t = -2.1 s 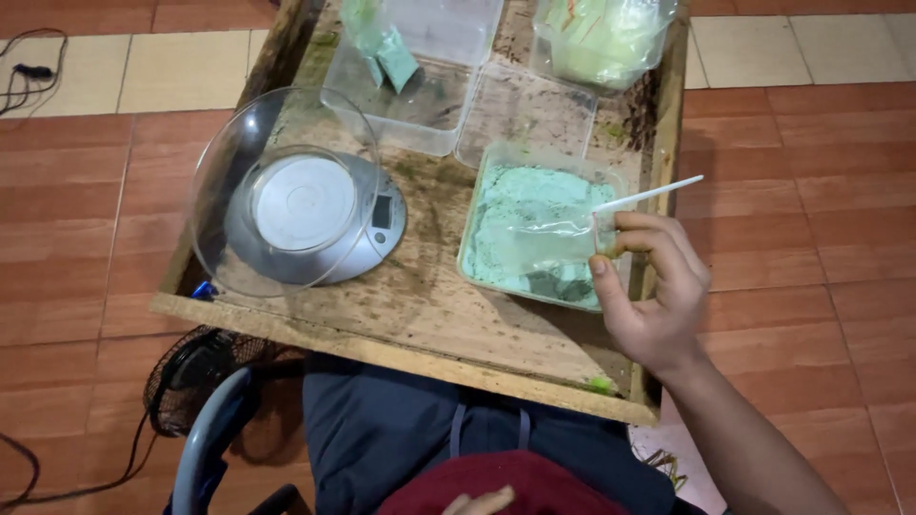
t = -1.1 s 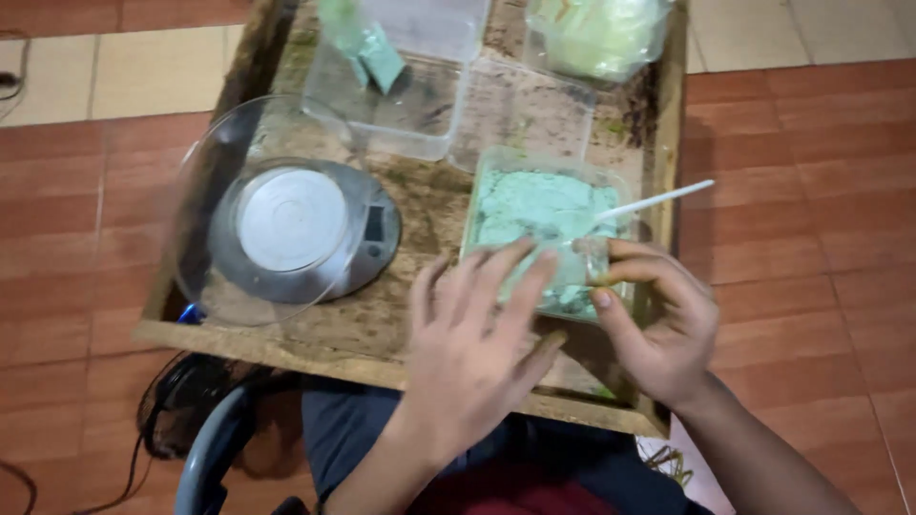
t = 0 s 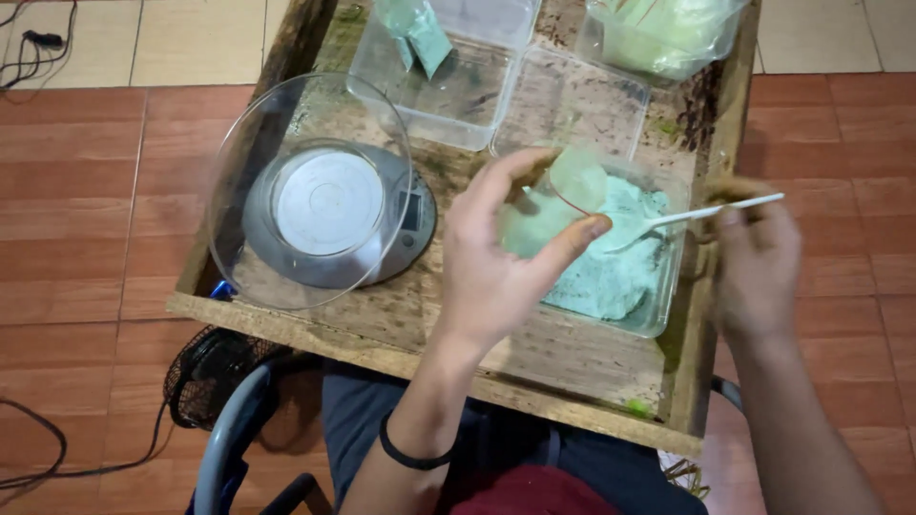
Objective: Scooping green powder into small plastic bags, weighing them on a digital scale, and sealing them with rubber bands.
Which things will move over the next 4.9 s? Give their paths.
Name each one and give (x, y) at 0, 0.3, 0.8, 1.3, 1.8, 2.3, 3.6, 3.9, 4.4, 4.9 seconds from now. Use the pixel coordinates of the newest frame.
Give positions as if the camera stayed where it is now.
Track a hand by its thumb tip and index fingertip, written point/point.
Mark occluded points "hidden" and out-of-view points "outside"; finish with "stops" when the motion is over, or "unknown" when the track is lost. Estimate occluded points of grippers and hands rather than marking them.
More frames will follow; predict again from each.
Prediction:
small clear zip bag with red seal line: (554, 205) (545, 211) (553, 223) (574, 237) (607, 254) (564, 230) (589, 244) (574, 234) (577, 246) (605, 252)
white plastic spoon: (687, 216) (726, 240) (716, 224) (735, 215) (736, 277) (725, 217) (793, 227) (740, 212) (737, 216) (745, 281)
left hand: (599, 224)/(554, 154) (588, 242)/(545, 165) (593, 246)/(561, 176) (605, 261)/(583, 204) (642, 284)/(614, 214) (604, 257)/(559, 185) (621, 265)/(590, 213) (612, 257)/(574, 198) (618, 263)/(589, 220) (639, 281)/(606, 220)
right hand: (719, 208)/(714, 188) (747, 233)/(725, 236) (729, 203)/(705, 213) (792, 198)/(758, 206) (757, 282)/(722, 267) (747, 206)/(720, 208) (848, 226)/(811, 220) (769, 198)/(735, 202) (790, 200)/(750, 204) (773, 289)/(731, 272)

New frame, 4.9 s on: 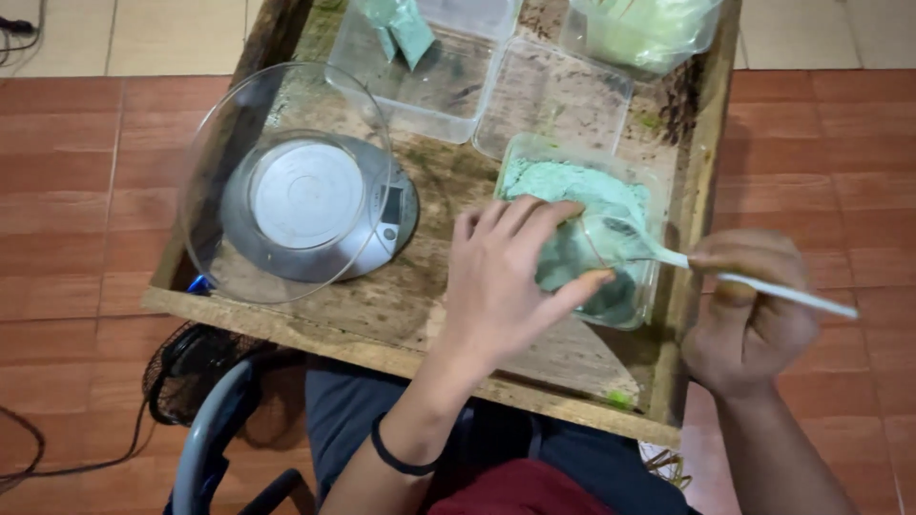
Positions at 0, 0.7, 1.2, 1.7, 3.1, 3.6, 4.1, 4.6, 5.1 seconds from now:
small clear zip bag with red seal line: (580, 245) (544, 218) (562, 243) (558, 238) (559, 239) (546, 229) (566, 239) (546, 225) (554, 234)
white plastic spoon: (716, 273) (672, 214) (743, 214) (761, 222) (763, 225) (672, 214) (714, 249) (696, 207) (714, 209)
left hand: (612, 274)/(581, 212) (579, 233)/(534, 178) (593, 263)/(558, 210) (595, 261)/(561, 202) (597, 262)/(561, 201) (583, 253)/(545, 194) (596, 265)/(561, 206) (580, 246)/(542, 187) (588, 256)/(551, 200)
right hand: (740, 281)/(702, 264) (693, 201)/(660, 206) (798, 210)/(765, 199) (833, 230)/(797, 220) (819, 230)/(779, 217) (694, 201)/(660, 204) (751, 244)/(719, 234) (724, 194)/(692, 199) (760, 201)/(724, 197)

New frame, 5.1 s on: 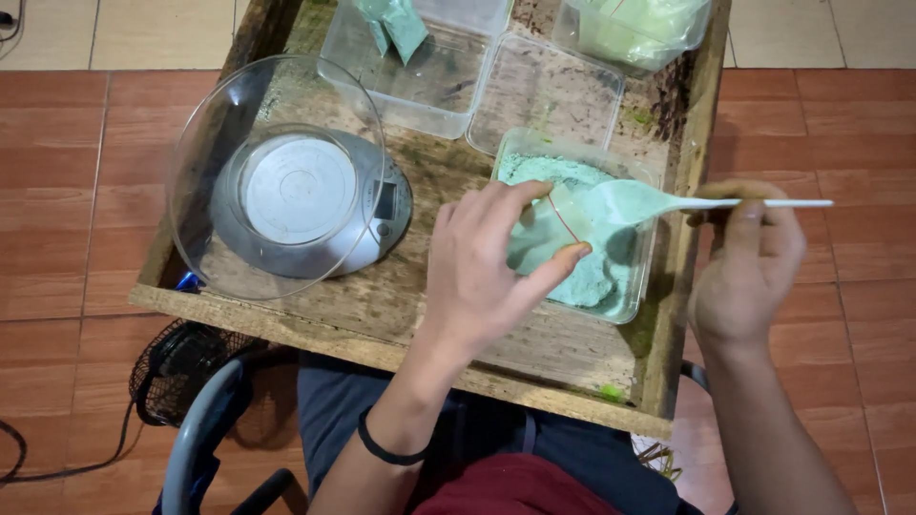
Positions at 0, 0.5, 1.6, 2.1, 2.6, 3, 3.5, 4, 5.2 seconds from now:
small clear zip bag with red seal line: (551, 227) (563, 236) (557, 233) (551, 231) (544, 218) (521, 217) (557, 240) (547, 226) (567, 236)
white plastic spoon: (707, 203) (733, 247) (723, 222) (762, 203) (704, 193) (666, 197) (739, 224) (731, 195) (764, 216)
left hand: (585, 249)/(548, 194) (593, 261)/(560, 198) (589, 259)/(554, 197) (593, 260)/(554, 186) (573, 238)/(523, 178) (562, 237)/(511, 174) (589, 266)/(553, 204) (581, 248)/(543, 194) (595, 260)/(558, 202)
right hand: (753, 195)/(717, 191) (779, 251)/(744, 238) (777, 215)/(739, 212) (820, 203)/(783, 196) (737, 191)/(699, 188) (691, 189)/(661, 188) (793, 225)/(764, 213) (766, 182)/(725, 182) (821, 214)/(782, 205)

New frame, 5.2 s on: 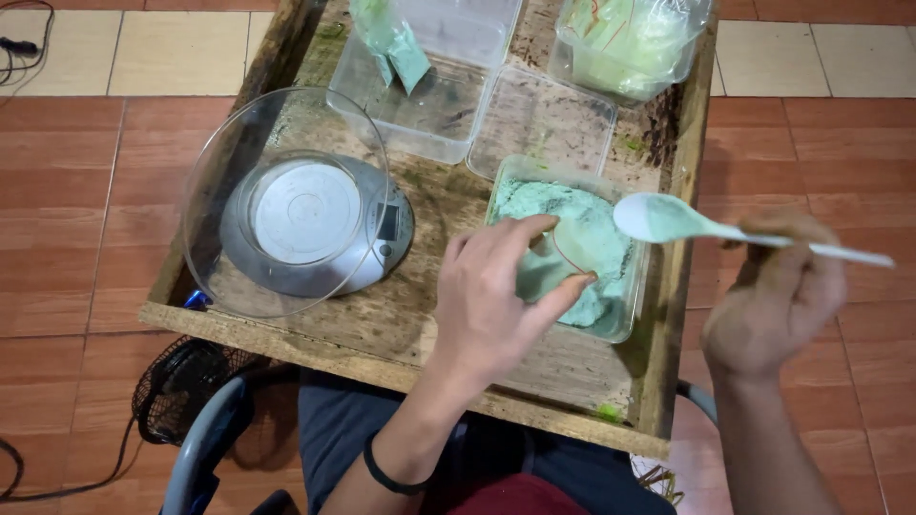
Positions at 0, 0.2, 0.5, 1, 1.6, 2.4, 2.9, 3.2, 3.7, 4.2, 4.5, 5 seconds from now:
small clear zip bag with red seal line: (563, 256) (547, 248) (544, 247) (564, 259) (549, 252) (562, 260) (540, 251) (547, 251) (565, 259) (538, 244) (535, 244) (530, 247)
white plastic spoon: (749, 237) (690, 224) (664, 233) (704, 262) (666, 230) (693, 275) (661, 227) (668, 227) (696, 277) (678, 226) (651, 235) (671, 226)
left hand: (589, 279)/(554, 224) (584, 269)/(546, 216) (582, 268)/(542, 218) (593, 281)/(560, 225) (581, 270)/(545, 221) (588, 279)/(558, 228) (579, 267)/(541, 218) (584, 278)/(542, 219) (602, 283)/(562, 226) (574, 266)/(525, 209) (567, 263)/(520, 209) (571, 268)/(528, 211)
right hand: (800, 237)/(764, 227) (716, 214)/(684, 212) (684, 224)/(651, 223) (741, 259)/(707, 256) (680, 224)/(650, 222) (731, 283)/(690, 267) (682, 217)/(651, 219) (692, 215)/(659, 218) (733, 292)/(695, 272) (711, 216)/(676, 218) (673, 229)/(638, 227) (703, 218)/(673, 215)

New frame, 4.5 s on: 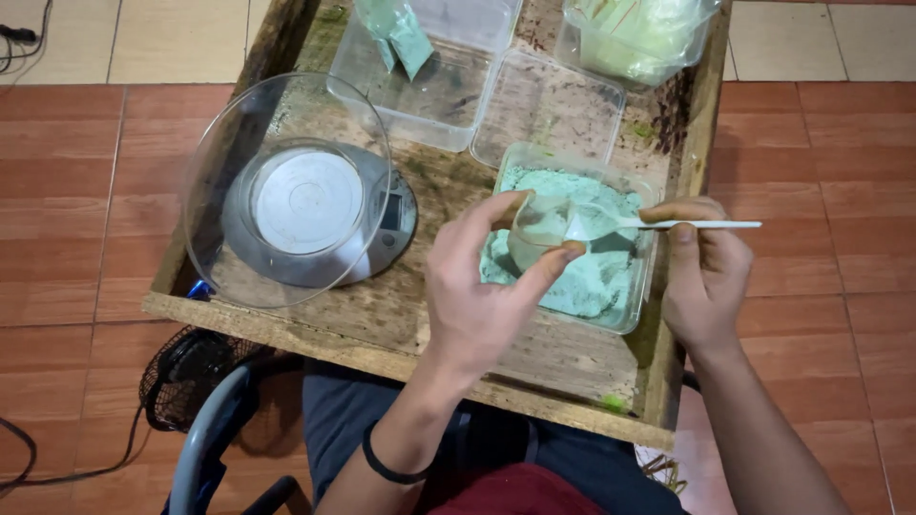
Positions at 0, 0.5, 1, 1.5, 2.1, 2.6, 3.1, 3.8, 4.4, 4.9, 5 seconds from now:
small clear zip bag with red seal line: (541, 233) (536, 237) (569, 246) (553, 239) (564, 245) stops
white plastic spoon: (661, 225) (681, 215) (720, 266) (664, 223) (743, 229) (697, 227) (705, 215) (735, 229) (696, 216) (722, 272) (730, 245)
left hand: (574, 253)/(526, 197) (578, 259)/(534, 200) (601, 273)/(563, 213) (587, 261)/(550, 207) stops
right hand: (684, 218)/(648, 217) (715, 206)/(684, 204) (761, 276)/(719, 261) (680, 216)/(648, 215) (801, 231)/(771, 222) (721, 218)/(682, 217) (743, 208)/(708, 206) (765, 227)/(723, 222) (730, 207)/(695, 206) (772, 295)/(735, 274) (784, 252)/(740, 242)

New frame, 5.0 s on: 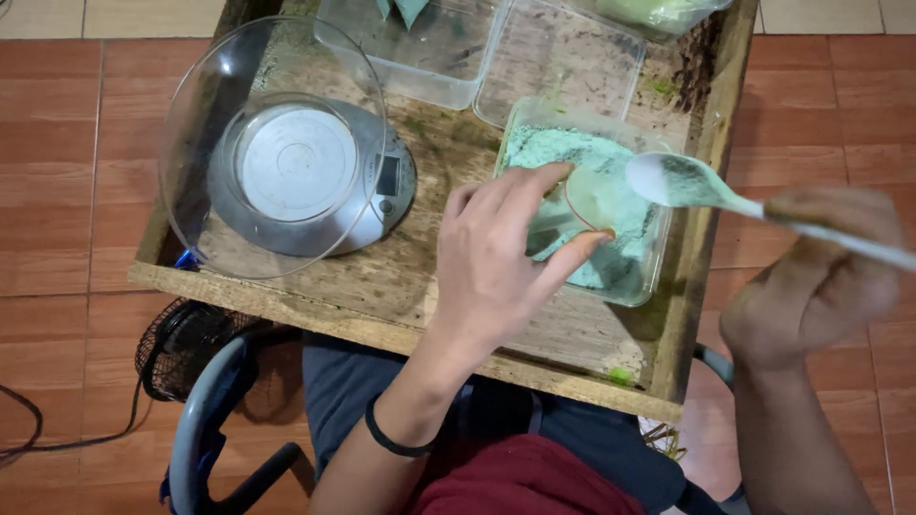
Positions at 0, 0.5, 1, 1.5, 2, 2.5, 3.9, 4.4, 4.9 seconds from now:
white plastic spoon: (766, 213) (691, 198) (768, 198) (713, 191) (721, 178) (747, 234) (749, 186) (711, 172) (721, 240)
right hand: (833, 220)/(777, 210) (705, 185)/(664, 193) (856, 210)/(811, 195) (735, 179)/(697, 181) (765, 172)/(731, 165) (803, 262)/(758, 229) (791, 182)/(744, 173) (746, 166)/(711, 162) (761, 261)/(720, 239)

